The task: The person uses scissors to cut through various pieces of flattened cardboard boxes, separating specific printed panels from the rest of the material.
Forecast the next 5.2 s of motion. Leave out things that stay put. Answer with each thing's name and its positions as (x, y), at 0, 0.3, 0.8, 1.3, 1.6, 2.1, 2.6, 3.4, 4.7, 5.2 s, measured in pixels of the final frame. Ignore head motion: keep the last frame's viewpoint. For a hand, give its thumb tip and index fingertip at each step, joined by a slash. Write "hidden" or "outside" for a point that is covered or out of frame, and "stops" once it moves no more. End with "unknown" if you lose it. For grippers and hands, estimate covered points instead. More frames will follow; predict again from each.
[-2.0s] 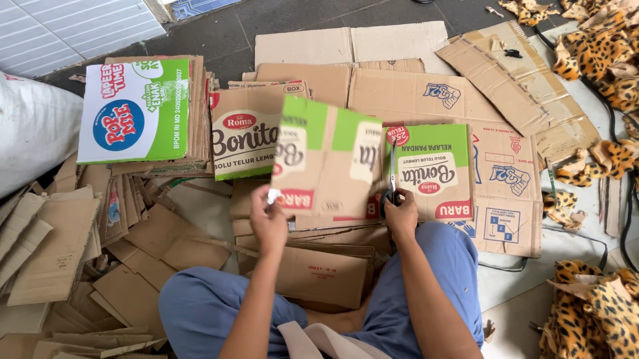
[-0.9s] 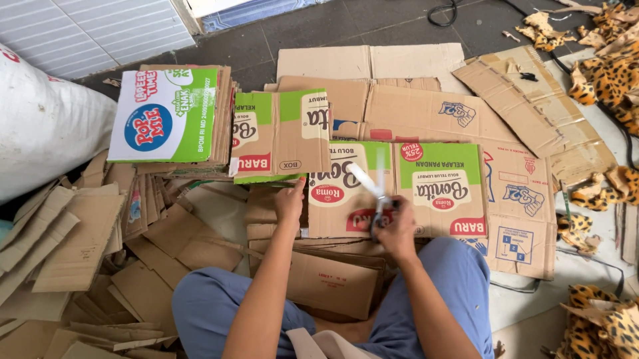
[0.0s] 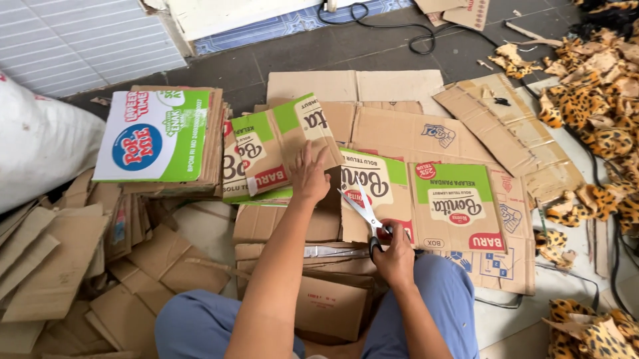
long two-panel Roma Bonita cardboard piece: (414, 204) (423, 191) (356, 201) (355, 202) (357, 203) (358, 209) (323, 187) (307, 183) (346, 190) (353, 189)
black-handled scissors: (371, 221) (387, 216) (311, 254) (367, 239) (368, 242) (368, 243) (374, 237) (382, 268) (367, 240) (368, 238)
left hand: (327, 176)/(325, 150) (308, 172)/(314, 155) (255, 253)/(295, 237) (280, 257)/(283, 255) (294, 256)/(294, 255) (315, 261)/(298, 247) (309, 231)/(305, 229) (317, 202)/(309, 198) (338, 211)/(336, 212) (342, 216)/(341, 215)
right hand: (373, 243)/(384, 225) (388, 238)/(401, 222) (320, 273)/(322, 249) (375, 266)/(379, 243) (375, 267)/(379, 249) (373, 268)/(378, 250) (385, 252)/(375, 240) (396, 294)/(377, 280) (378, 256)/(363, 247) (380, 254)/(365, 243)

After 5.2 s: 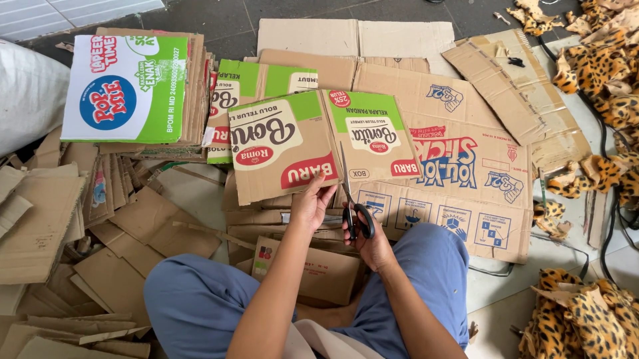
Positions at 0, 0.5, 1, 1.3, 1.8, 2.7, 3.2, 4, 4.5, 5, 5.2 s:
long two-panel Roma Bonita cardboard piece: (327, 141) (327, 142) (329, 142) (330, 143) (332, 143) (333, 144) (336, 147) stops
left hand: (323, 174)/(322, 174) (327, 174)/(320, 173) (327, 175)/(319, 174) (328, 176)/(321, 175) (328, 176)/(324, 175) (328, 177)/(322, 177) (333, 183)/(327, 182) (330, 183)/(325, 183) (328, 183)/(323, 181) (333, 187)/(327, 183) (332, 188)/(326, 185)
right hand: (359, 213)/(346, 203) (356, 212)/(344, 203) (353, 214)/(341, 206) (351, 217)/(339, 210) (354, 216)/(341, 210) (347, 217)/(338, 212) (352, 215)/(341, 210) (347, 219)/(339, 211) (345, 220)/(334, 211) (349, 214)/(336, 211) (347, 215)/(337, 208)

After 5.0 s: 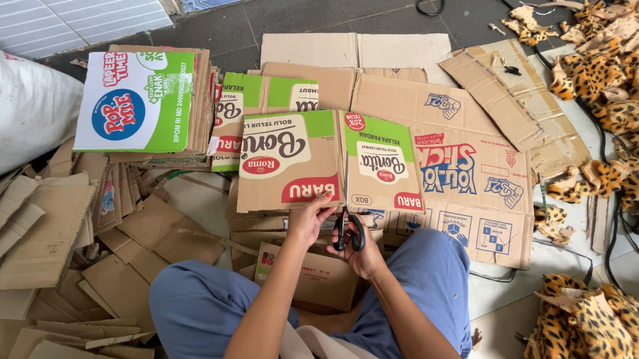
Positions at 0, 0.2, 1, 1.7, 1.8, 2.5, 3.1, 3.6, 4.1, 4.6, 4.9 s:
long two-panel Roma Bonita cardboard piece: (335, 161) (335, 159) (329, 159) (334, 163) (336, 164) (337, 155) (341, 164) (338, 163) (340, 169) stops
left hand: (332, 195)/(326, 192) (331, 197)/(325, 194) (328, 197)/(322, 194) (331, 202)/(325, 199) (332, 202)/(325, 199) (334, 196)/(329, 194) (336, 200)/(336, 203) (334, 203)/(328, 200) (335, 210)/(330, 208) (332, 210)/(327, 207) (337, 216)/(331, 213)

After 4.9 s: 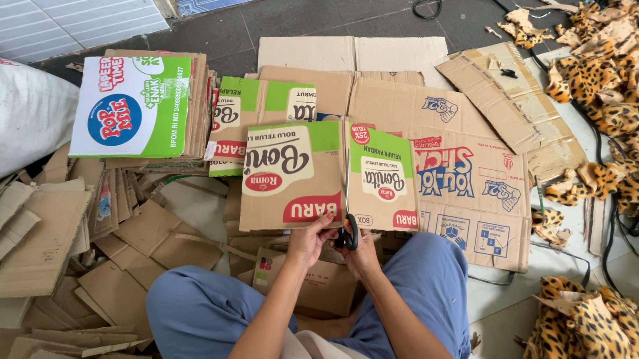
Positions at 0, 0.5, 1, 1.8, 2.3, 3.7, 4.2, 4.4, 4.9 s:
long two-panel Roma Bonita cardboard piece: (336, 175) (335, 178) (334, 177) (334, 180) (333, 180) (333, 183) (325, 171) (321, 164) (316, 162)
black-handled scissors: (347, 213) (345, 215) (344, 214) (346, 214) (344, 214) (344, 214) (339, 208) (334, 209) (334, 215)
left hand: (334, 217)/(327, 215) (329, 218)/(326, 218) (329, 216)/(327, 216) (331, 220)/(329, 219) (330, 221)/(327, 219) (330, 227)/(325, 222) (323, 214)/(316, 209) (318, 204)/(310, 201) (315, 200)/(307, 197)
right hand: (344, 222)/(342, 226) (340, 223)/(338, 230) (340, 225)/(338, 229) (340, 222)/(339, 227) (339, 222)/(339, 227) (338, 224)/(339, 226) (338, 217)/(335, 225) (334, 222)/(330, 220) (336, 230)/(340, 202)

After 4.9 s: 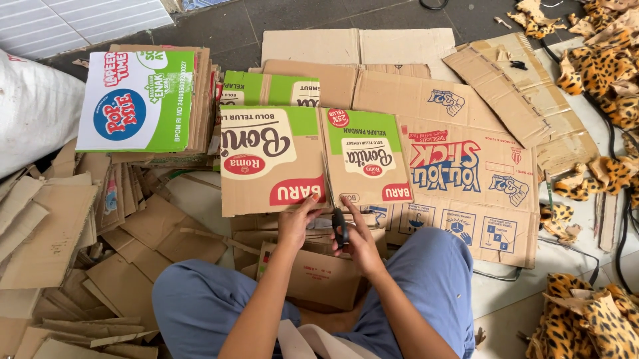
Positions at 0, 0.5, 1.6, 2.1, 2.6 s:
long two-panel Roma Bonita cardboard piece: (319, 159) (322, 172) (331, 171) (336, 177) (336, 177)
black-handled scissors: (336, 212) (339, 201) (345, 203) (351, 199) (350, 214)
left hand: (318, 197)/(310, 194) (319, 208)/(313, 204) (330, 217)/(329, 215) (324, 206)/(322, 207) (317, 208)/(316, 208)
right hand: (339, 228)/(344, 200) (360, 211)/(340, 219) (348, 209)/(345, 205) (359, 209)/(351, 213) (355, 225)/(348, 224)

